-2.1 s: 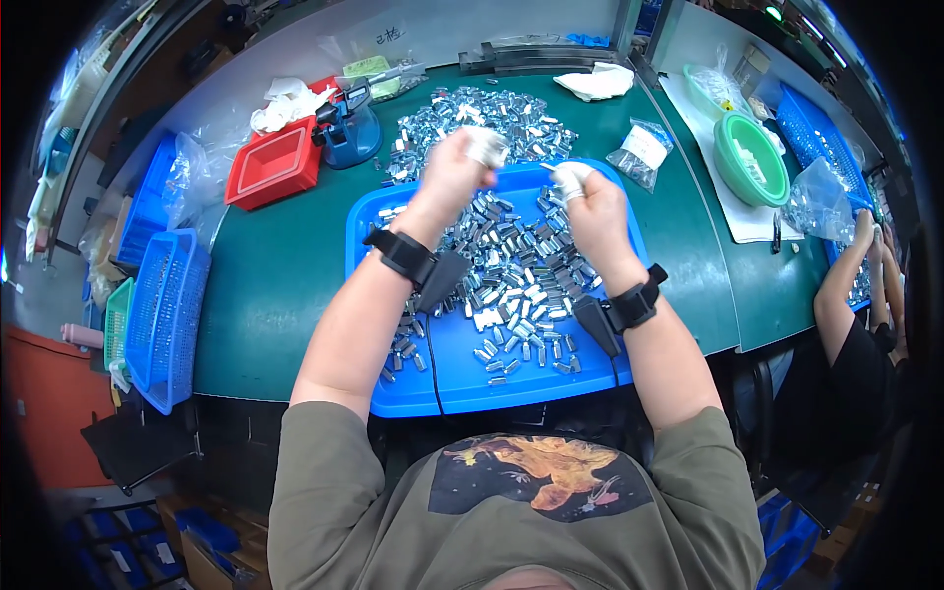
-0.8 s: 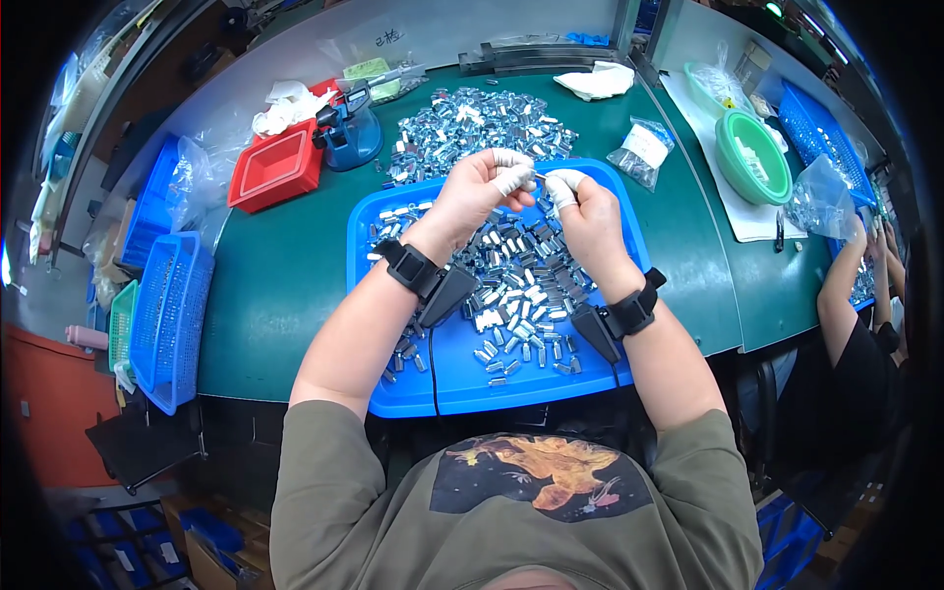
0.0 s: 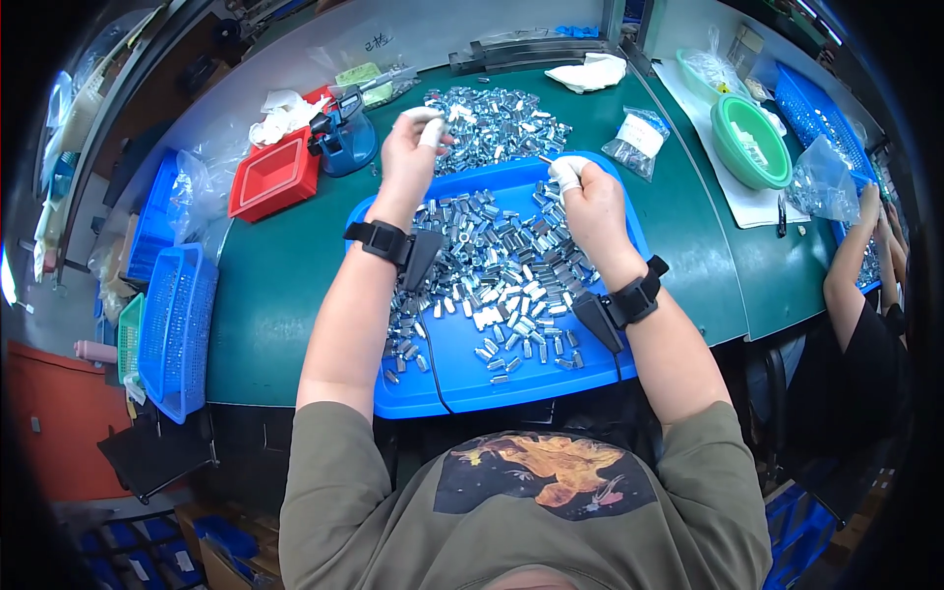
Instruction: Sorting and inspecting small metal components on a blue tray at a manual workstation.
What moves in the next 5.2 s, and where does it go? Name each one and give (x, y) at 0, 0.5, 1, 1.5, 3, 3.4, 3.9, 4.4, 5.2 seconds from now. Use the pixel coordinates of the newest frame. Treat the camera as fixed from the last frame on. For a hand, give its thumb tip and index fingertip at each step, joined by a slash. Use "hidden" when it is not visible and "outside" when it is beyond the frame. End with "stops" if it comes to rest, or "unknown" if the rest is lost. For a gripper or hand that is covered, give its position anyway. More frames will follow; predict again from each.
thin metal hand tool: (546, 161) (537, 173) (532, 179) (537, 176) (539, 185) (541, 167) stops
small silver metal component: hidden hidden hidden hidden (530, 189) (510, 158) hidden hidden hidden
left hand: (455, 127)/(456, 118) (496, 201)/(492, 195) (522, 181)/(527, 175) (525, 180)/(532, 169) (528, 179)/(537, 173) (502, 146)/(509, 134) (524, 220)/(526, 205) (523, 163)/(531, 163) (465, 133)/(460, 124)
right hand: (556, 171)/(552, 170) (548, 179)/(549, 176) (542, 182)/(543, 182) (545, 183)/(536, 187) (547, 185)/(541, 186) (552, 182)/(540, 181) (557, 173)/(554, 166) (549, 178)/(548, 175) (554, 174)/(548, 177)

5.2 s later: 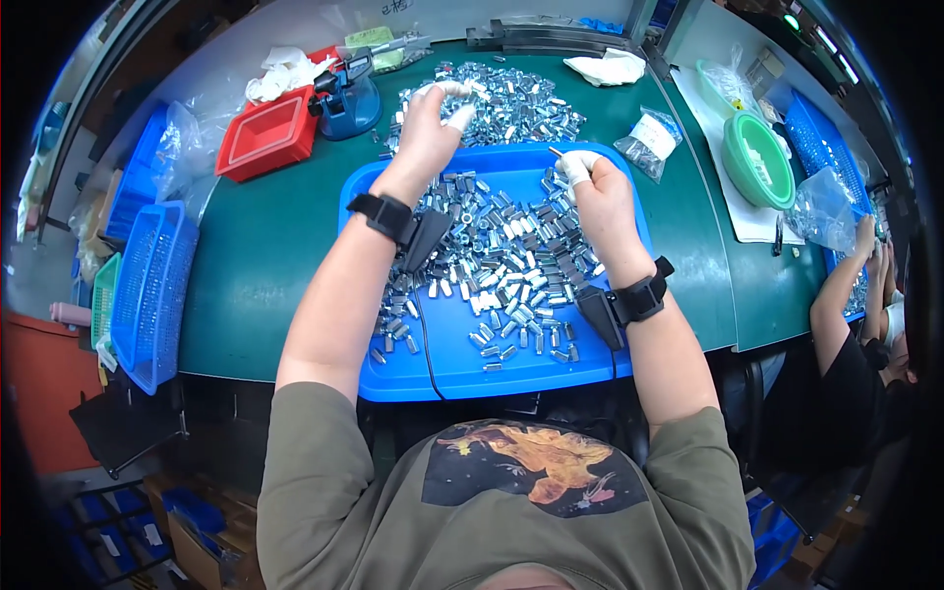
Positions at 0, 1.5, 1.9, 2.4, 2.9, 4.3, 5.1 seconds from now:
thin metal hand tool: (556, 152) (560, 146) (559, 148) (536, 165) (543, 164) (544, 155) (551, 164)
small silver metal component: hidden hidden hidden hidden hidden (515, 136) (543, 169)
left hand: (478, 107)/(474, 97) (469, 106)/(472, 100) (524, 210)/(523, 197) (529, 172)/(530, 149) (531, 171)/(535, 155) (517, 148)/(524, 143) (539, 159)/(549, 152)
right hand: (566, 162)/(559, 164) (572, 158)/(561, 157) (569, 154)/(566, 155) (549, 170)/(549, 164) (553, 169)/(545, 170) (558, 165)/(557, 164) (560, 162)/(546, 172)

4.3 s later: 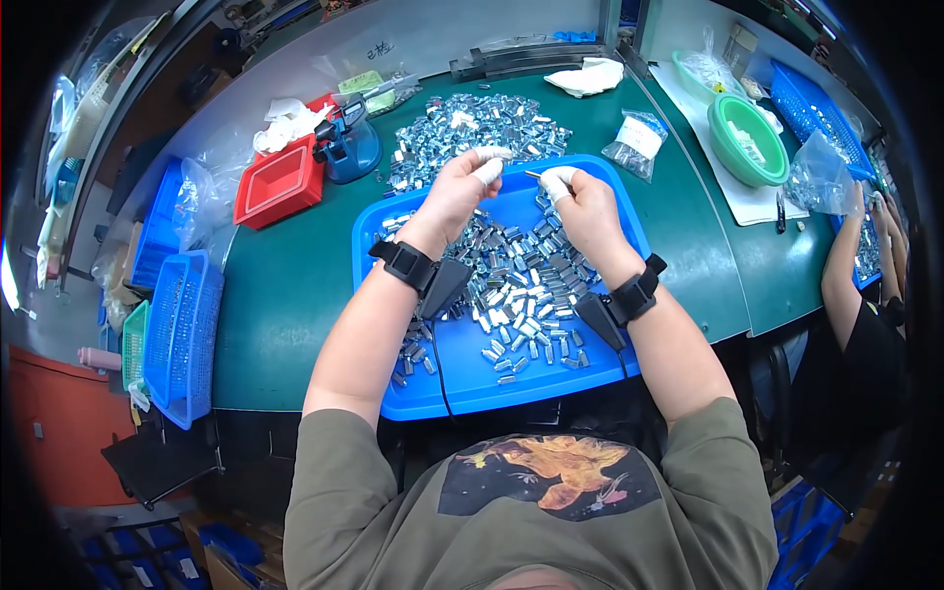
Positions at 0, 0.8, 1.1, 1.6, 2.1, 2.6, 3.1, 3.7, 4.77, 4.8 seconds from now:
small silver metal component: (503, 161) (531, 188) (536, 188) hidden hidden hidden hidden hidden hidden hidden
small silver metal component: hidden hidden hidden hidden (510, 170) (530, 192) hidden hidden hidden hidden
left hand: (506, 172)/(512, 166) (526, 179)/(535, 171) (527, 176)/(534, 167) (508, 214)/(509, 200) (507, 162)/(512, 160) (526, 178)/(527, 175) (463, 147)/(458, 133) (519, 185)/(525, 177) (496, 221)/(496, 207) (501, 220)/(499, 208)

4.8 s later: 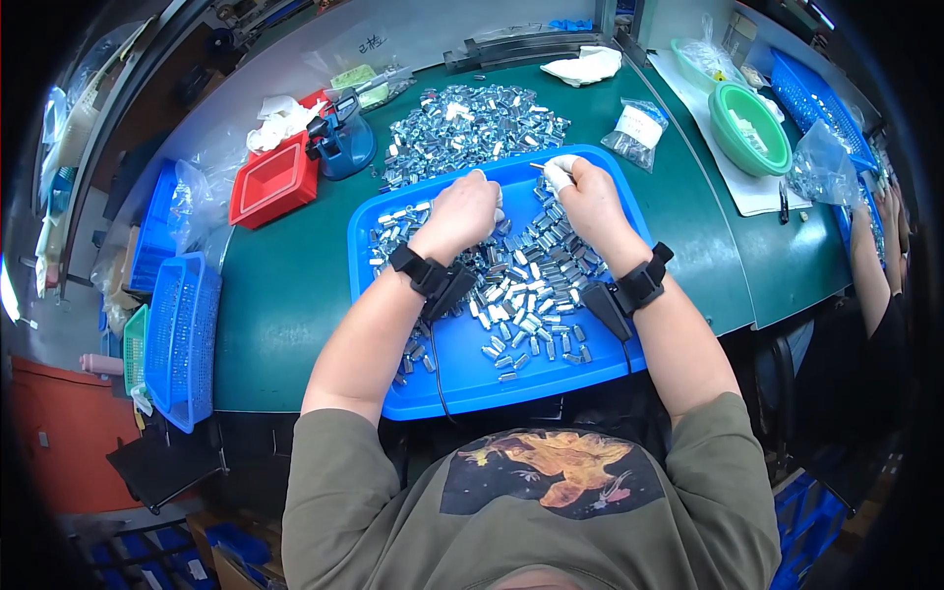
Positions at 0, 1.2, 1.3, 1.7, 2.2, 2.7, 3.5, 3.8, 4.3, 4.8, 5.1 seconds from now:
thin metal hand tool: (538, 165) (533, 161) (537, 160) (531, 169) (530, 173) (528, 168) (527, 176) (527, 183) (529, 167) (557, 142) (542, 156)
small silver metal component: (499, 214) (477, 148) hidden hidden hidden hidden hidden hidden hidden hidden hidden
small silver metal component: hidden hidden hidden hidden hidden hidden (516, 177) (520, 183) (508, 157) hidden hidden
left hand: (499, 214)/(497, 201) (475, 148)/(479, 138) (457, 139)/(460, 127) (500, 194)/(498, 186) (517, 169)/(523, 163) (506, 155)/(508, 154) (512, 185)/(516, 175) (515, 188)/(518, 177) (502, 167)/(501, 154) (534, 198)/(544, 176) (510, 215)/(518, 201)
right hand: (549, 170)/(548, 169) (546, 167)/(543, 170) (548, 165)/(548, 166) (543, 171)/(544, 170) (541, 177)/(540, 176) (540, 177)/(532, 181) (542, 180)/(539, 177) (540, 186)/(537, 186) (542, 173)/(537, 175) (571, 147)/(565, 148) (554, 161)/(553, 161)

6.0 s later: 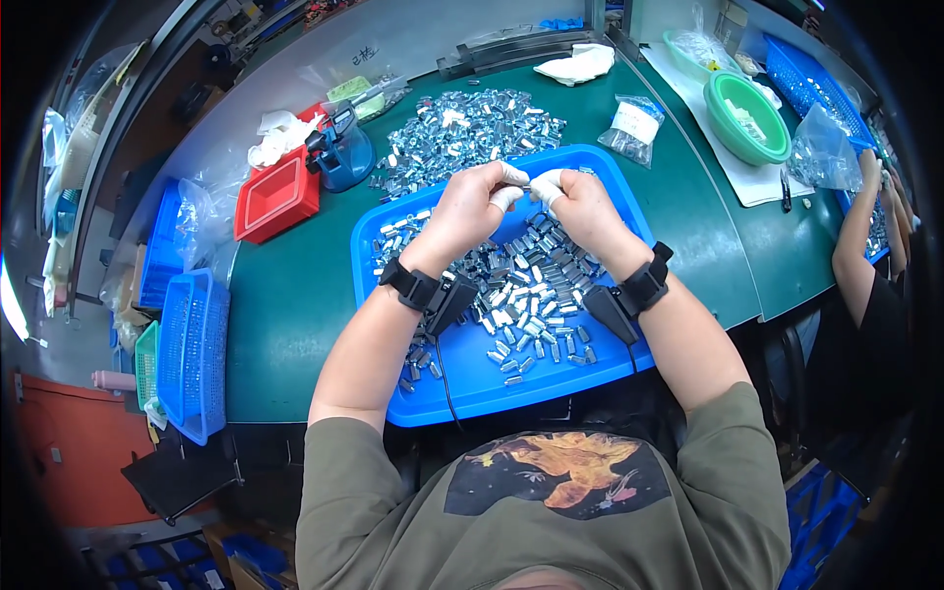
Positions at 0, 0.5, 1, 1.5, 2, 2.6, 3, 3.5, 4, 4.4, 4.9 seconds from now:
thin metal hand tool: (528, 186) (555, 146) (535, 164) (525, 175) (532, 179) (541, 156) (533, 163) (531, 176) (533, 161) (537, 161) (529, 182)
small silver metal component: hidden hidden hidden hidden hidden hidden (505, 160) (522, 182) hidden hidden hidden
left hand: (517, 191)/(521, 180) (456, 147)/(456, 129) (509, 201)/(515, 185) (513, 170)/(517, 168) (523, 174)/(525, 170) (511, 178)/(505, 166) (508, 174)/(513, 171) (521, 166)/(523, 164) (458, 139)/(457, 135) (524, 232)/(515, 226) (518, 184)/(523, 176)
right hand: (536, 189)/(534, 195) (567, 152)/(565, 153) (547, 167)/(549, 165) (537, 177)/(537, 172) (535, 180)/(534, 185) (550, 163)/(554, 160) (545, 171)/(547, 168) (542, 180)/(540, 181) (542, 170)/(539, 173) (549, 165)/(549, 162) (541, 181)/(540, 180)

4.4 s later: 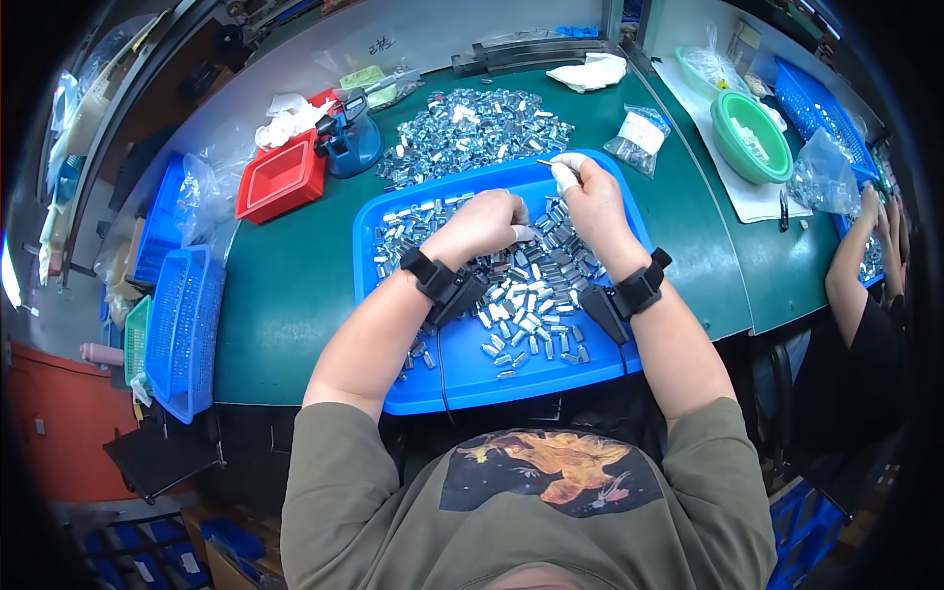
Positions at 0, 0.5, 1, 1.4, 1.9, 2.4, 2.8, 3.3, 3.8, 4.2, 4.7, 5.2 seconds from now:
thin metal hand tool: (544, 162) (535, 183) (536, 169) (557, 155) (534, 181) (534, 189) (554, 159) (549, 166) (536, 174) (535, 183) (542, 163) (542, 167)
left hand: (526, 231)/(518, 225) (525, 183)/(530, 176) (517, 172)/(523, 162) (531, 211)/(524, 191) (524, 190)/(527, 178) (528, 195)/(529, 184) (481, 151)/(478, 141) (536, 227)/(532, 217) (521, 163)/(525, 168) (526, 175)/(523, 171) (474, 136)/(471, 142) (527, 235)/(525, 227)
right hand: (556, 167)/(556, 165) (547, 182)/(546, 182) (549, 175)/(545, 176) (569, 159)/(567, 158) (546, 181)/(547, 178) (542, 190)/(539, 192) (562, 167)/(558, 170) (561, 168)/(563, 167) (546, 179)/(545, 179) (543, 188)/(538, 191) (550, 171)/(549, 171) (553, 172)/(553, 169)

